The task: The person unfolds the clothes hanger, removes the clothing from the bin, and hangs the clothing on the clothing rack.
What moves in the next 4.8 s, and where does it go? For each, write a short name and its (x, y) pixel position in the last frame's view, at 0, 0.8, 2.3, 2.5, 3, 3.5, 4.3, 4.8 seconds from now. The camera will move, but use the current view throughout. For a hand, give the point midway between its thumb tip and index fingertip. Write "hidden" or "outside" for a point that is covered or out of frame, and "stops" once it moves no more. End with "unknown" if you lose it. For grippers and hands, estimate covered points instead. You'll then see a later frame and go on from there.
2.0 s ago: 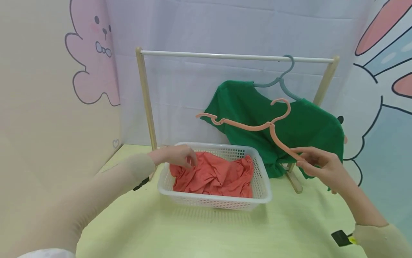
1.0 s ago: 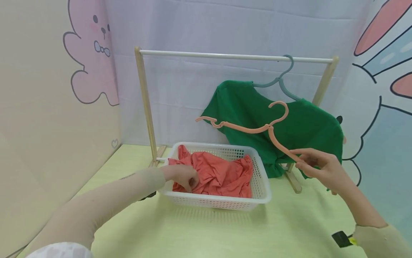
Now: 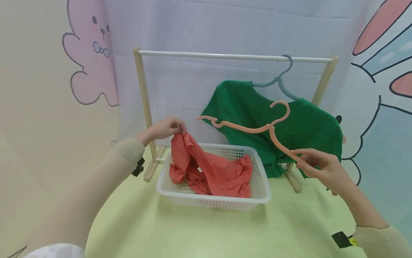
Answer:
coral red T-shirt: (210, 170) (212, 173) (206, 164) (206, 164) (208, 166) (209, 166) (207, 165) (204, 163)
peach plastic clothes hanger: (270, 127) (270, 129) (266, 130) (262, 131) (253, 134) (251, 138) (244, 133) (236, 132)
left hand: (183, 132) (194, 151) (184, 125) (185, 126) (195, 135) (196, 133) (199, 132) (200, 129)
right hand: (296, 159) (294, 161) (291, 162) (288, 163) (280, 163) (279, 165) (273, 163) (265, 161)

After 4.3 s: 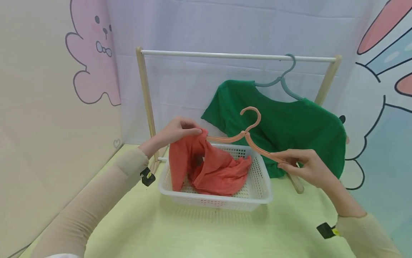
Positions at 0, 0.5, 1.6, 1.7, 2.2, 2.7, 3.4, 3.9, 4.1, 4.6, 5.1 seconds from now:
coral red T-shirt: (209, 165) (206, 163) (205, 161) (205, 161) (206, 160) (203, 159) (196, 152) (192, 152) (190, 152) (192, 153) (197, 152)
peach plastic clothes hanger: (246, 133) (238, 131) (229, 123) (227, 122) (224, 123) (228, 119) (209, 107) (203, 108) (199, 108) (185, 106) (180, 110)
left hand: (201, 132) (202, 128) (209, 131) (210, 130) (213, 129) (200, 127) (186, 121) (180, 121) (176, 122) (164, 122) (160, 126)
right hand: (276, 163) (267, 161) (258, 150) (256, 150) (252, 150) (256, 146) (211, 157) (196, 175) (199, 177) (211, 168) (231, 151)

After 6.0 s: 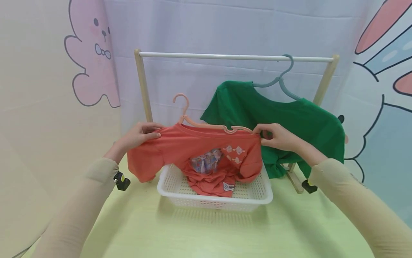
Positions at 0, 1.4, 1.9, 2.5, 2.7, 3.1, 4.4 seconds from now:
coral red T-shirt: (201, 153) (209, 157) (208, 155) (211, 154) (211, 155) (214, 148) (225, 146)
peach plastic clothes hanger: (184, 117) (206, 119) (199, 111) (203, 113) (205, 111) (208, 96) (228, 94)
left hand: (163, 132) (180, 129) (176, 124) (178, 126) (179, 124) (183, 112) (177, 115)
right hand: (254, 139) (242, 122) (247, 125) (253, 117) (250, 121) (252, 108) (271, 110)

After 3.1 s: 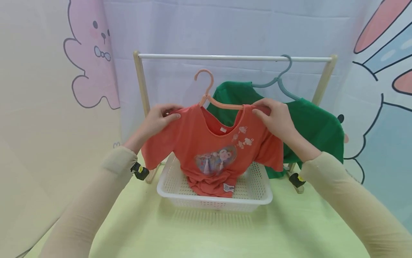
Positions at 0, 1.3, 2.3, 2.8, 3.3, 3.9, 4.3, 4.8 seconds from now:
coral red T-shirt: (214, 149) (225, 147) (231, 145) (233, 145) (233, 145) (231, 141) (231, 134) (231, 141)
peach plastic clothes hanger: (207, 97) (227, 95) (234, 91) (237, 90) (236, 89) (235, 82) (235, 71) (227, 82)
left hand: (182, 113) (176, 116) (154, 106) (140, 102) (143, 103) stops
right hand: (251, 108) (270, 110) (276, 107) (278, 105) (279, 105) (275, 96) (272, 88) (263, 94)

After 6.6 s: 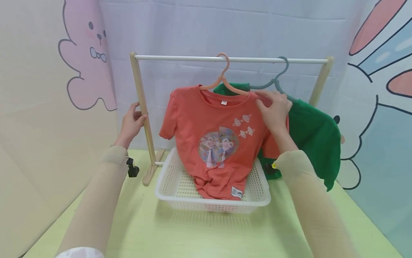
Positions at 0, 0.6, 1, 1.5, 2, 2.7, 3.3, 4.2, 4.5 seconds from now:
coral red T-shirt: (220, 137) (222, 139) (222, 139) (223, 139) (223, 138) (224, 138) (222, 129) stops
right hand: (256, 92) (217, 123) (205, 158) (209, 178) (205, 178) (211, 173) (216, 127) (209, 148) (211, 160)

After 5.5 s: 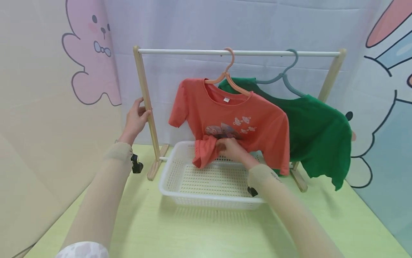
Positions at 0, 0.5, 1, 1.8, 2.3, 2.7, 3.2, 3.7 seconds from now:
right hand: (214, 151) (216, 146) (218, 139) (223, 125) (230, 140) (219, 141) (217, 148) (221, 137)

